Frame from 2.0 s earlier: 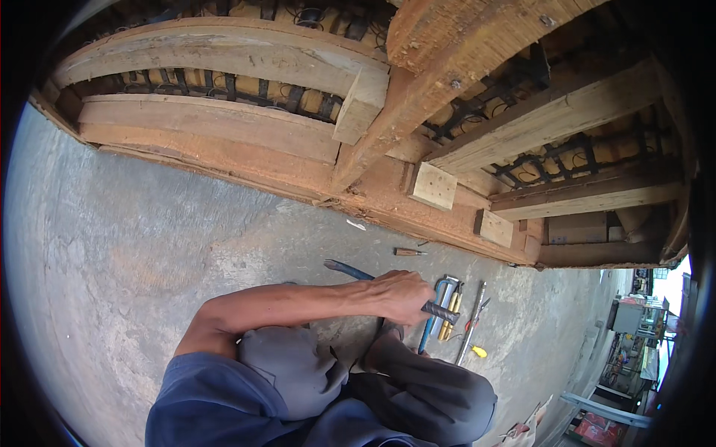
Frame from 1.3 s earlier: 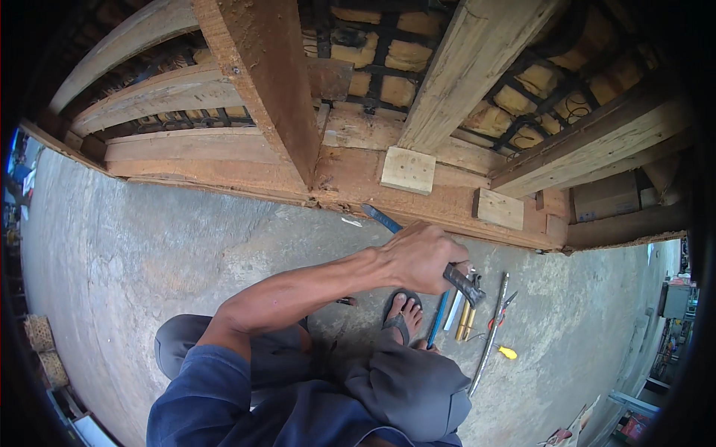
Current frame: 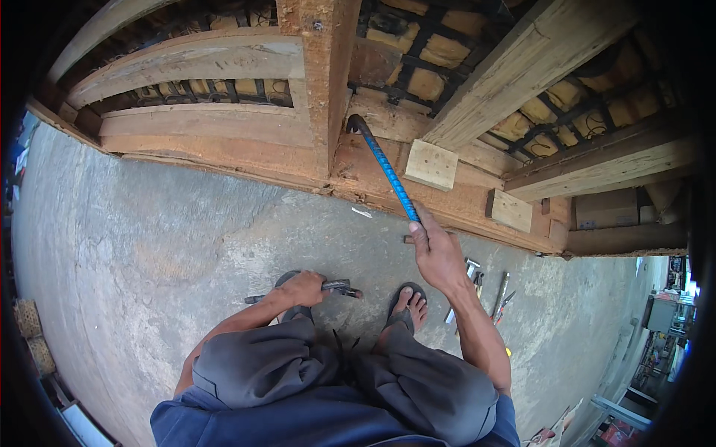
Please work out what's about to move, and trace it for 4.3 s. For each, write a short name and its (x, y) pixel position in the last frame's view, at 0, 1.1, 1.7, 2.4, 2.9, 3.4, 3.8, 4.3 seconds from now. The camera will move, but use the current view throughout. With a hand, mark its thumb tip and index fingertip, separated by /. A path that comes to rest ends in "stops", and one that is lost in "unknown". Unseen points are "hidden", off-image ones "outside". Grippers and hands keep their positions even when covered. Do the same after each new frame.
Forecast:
dark blue crowbar: (300, 293) (316, 261) (343, 248) (351, 265) stops
bright blue crowbar: (394, 182) (426, 277) (372, 265) stops
wooden-handled chisel: (411, 239) (411, 239) (411, 239) (405, 229) (331, 172) (334, 169) (333, 166) (340, 167)
silver metal hammer: (463, 286) (463, 286) (463, 286) (463, 286) (463, 286) (468, 280) (413, 212) (384, 191)
left hand: (326, 294)/(321, 287) (339, 264)/(336, 259) (356, 266)/(355, 255) (402, 244)/(398, 228) (356, 160)/(346, 150) (348, 158)/(339, 147) (346, 159)/(342, 146) (348, 162)/(349, 147)
right hand: (415, 227)/(418, 204) (440, 320)/(438, 303) (404, 283)/(404, 273) (413, 240)/(418, 225) (439, 283)/(446, 270) (460, 298)/(469, 297) (412, 243)/(419, 225) (389, 218)/(390, 199)

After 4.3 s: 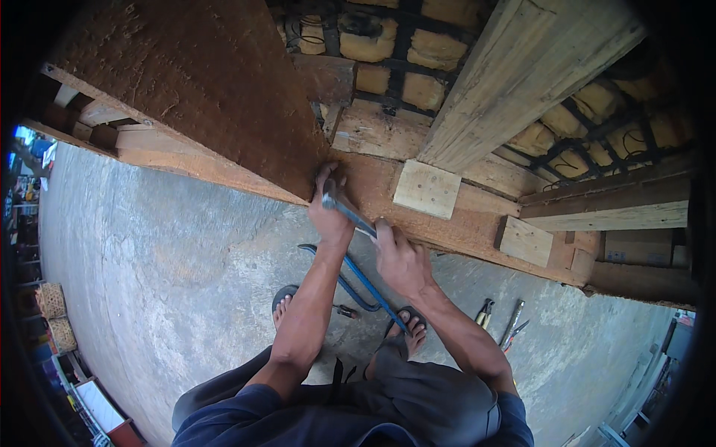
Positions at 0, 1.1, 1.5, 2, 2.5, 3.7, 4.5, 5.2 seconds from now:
wooden-handled chisel: (331, 186) (340, 180) (340, 170) (374, 176) (371, 191) (397, 178) (387, 185) (378, 187)
silver metal hammer: (360, 222) (399, 244) (392, 250) (422, 258) (423, 256) (423, 216) (416, 221) (422, 256)
left hand: (336, 182)/(336, 166) (352, 210)/(352, 202) (345, 201)/(350, 193) (392, 188)/(385, 185) (388, 198)/(377, 200) (384, 191)/(389, 163) (377, 192)/(374, 175) (372, 189)/(369, 176)
right hand: (377, 245)/(377, 225) (400, 270)/(405, 260) (395, 274)/(400, 265) (417, 287)/(421, 279) (418, 283)/(422, 278) (417, 249)/(417, 240) (409, 252)/(411, 243) (403, 248)/(410, 241)

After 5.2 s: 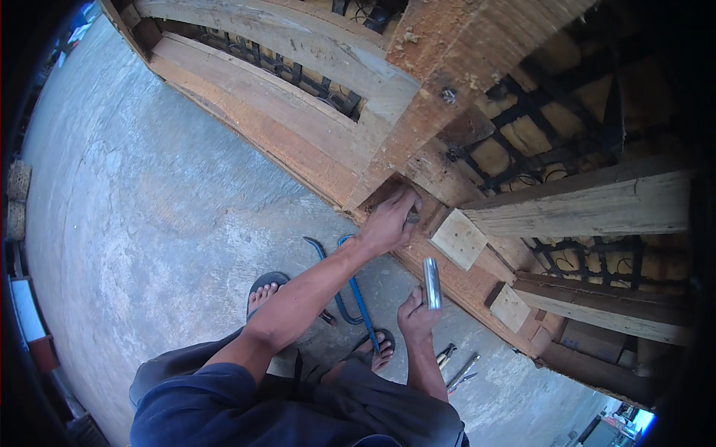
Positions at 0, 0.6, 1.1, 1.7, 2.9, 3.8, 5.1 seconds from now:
wooden-handled chisel: (411, 216) (411, 223) (394, 214) (392, 214) (389, 195) (424, 204) (413, 224)
silver metal hammer: (430, 293) (419, 287) (398, 264) (420, 258) (415, 296) (437, 300) (449, 267)
left hand: (408, 217)/(413, 205) (415, 224)/(418, 216) (386, 225)/(400, 216) (387, 219)/(401, 215) (375, 224)/(389, 214) (418, 213)/(429, 200) (417, 233)/(419, 216)
right hand: (413, 279)/(420, 275) (409, 305)/(411, 301) (412, 287)/(420, 276) (447, 275)/(451, 268) (410, 314)/(415, 310) (425, 323)/(424, 321) (424, 291)/(419, 294)

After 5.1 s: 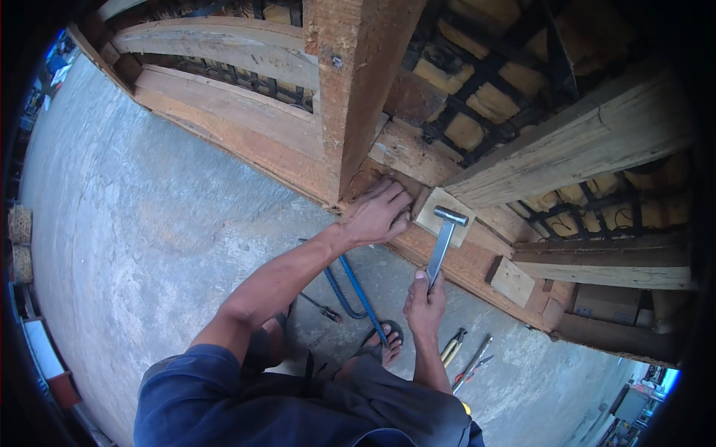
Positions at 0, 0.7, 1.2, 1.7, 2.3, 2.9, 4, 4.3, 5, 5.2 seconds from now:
wooden-handled chisel: (397, 209) (366, 184) (362, 182) hidden hidden (365, 206) hidden hidden hidden hidden
silver metal hammer: (441, 247) (426, 255) (426, 255) (419, 251) (422, 259) (414, 261) (394, 277) stops
left hand: (403, 217)/(402, 201) (365, 210)/(377, 199) (363, 203)/(371, 199) (369, 190)/(374, 179) (356, 201)/(358, 178) (366, 206)/(368, 195) (385, 80)/(329, 5) (387, 91)/(337, 9) (390, 90)/(329, 27) (383, 94)/(312, 33)
right hand: (418, 274)/(415, 278) (407, 285)/(409, 285) (407, 285)/(410, 283) (402, 281)/(405, 280) (407, 290)/(411, 285) (402, 293)/(407, 289) (402, 176)/(405, 172) (400, 176)/(405, 179) (391, 194)/(394, 185) (385, 203)/(388, 186)

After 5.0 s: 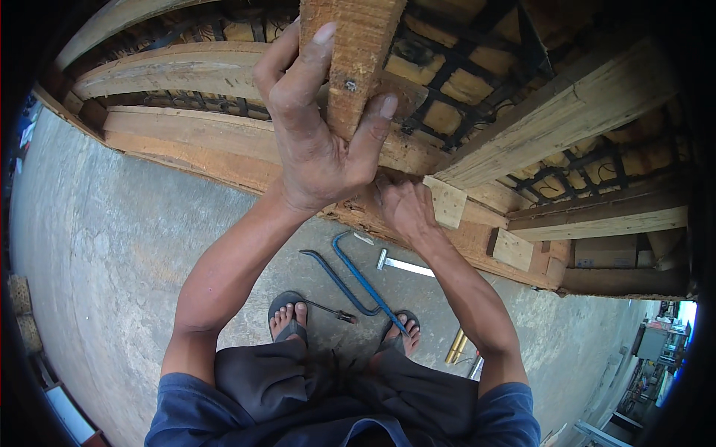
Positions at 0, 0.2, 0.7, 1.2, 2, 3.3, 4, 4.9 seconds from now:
left hand: (382, 100)/(322, 47) (375, 104)/(304, 55) (381, 91)/(339, 27) (377, 100)/(327, 41) (391, 97)/(347, 30) (379, 110)/(326, 44) (382, 99)/(340, 30) (376, 99)/(335, 33)
right hand: (383, 191)/(384, 181) (378, 201)/(378, 184) (375, 190)/(382, 183) (375, 194)/(376, 190) (370, 191)/(374, 185) (375, 195)/(381, 193) (380, 185)/(385, 181) (357, 193)/(371, 175)

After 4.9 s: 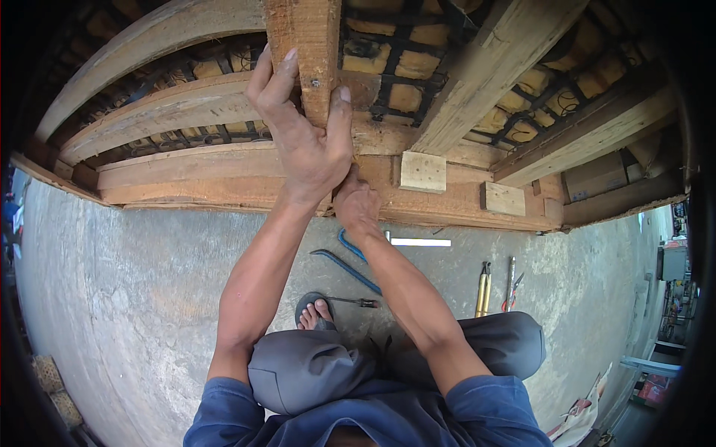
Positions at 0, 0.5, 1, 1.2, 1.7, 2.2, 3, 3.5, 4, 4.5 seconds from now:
bright blue crowbar: (360, 255) (360, 255) (360, 255) (360, 255) (360, 255) (360, 255) (360, 255) (380, 267) (429, 258) (408, 199)
wooden-handled chisel: hidden hidden hidden hidden (395, 271) (450, 268) (453, 269) stops
left hand: (336, 94)/(291, 54) (341, 99)/(298, 56) (332, 102)/(289, 57) (337, 99)/(297, 55) (315, 111)/(266, 70) (233, 134)/(197, 78) (326, 99)/(281, 63) (327, 96)/(283, 60) (309, 198)/(308, 171) (404, 195)/(428, 172)
right hand: (347, 186)/(356, 168) (353, 184)/(362, 173) (340, 198)/(350, 174) (357, 180)/(362, 166) (400, 281)/(396, 269) (452, 276)/(452, 267) (358, 163)/(354, 153) (384, 278)/(386, 262) (420, 256)/(407, 230) (354, 140)/(351, 151)

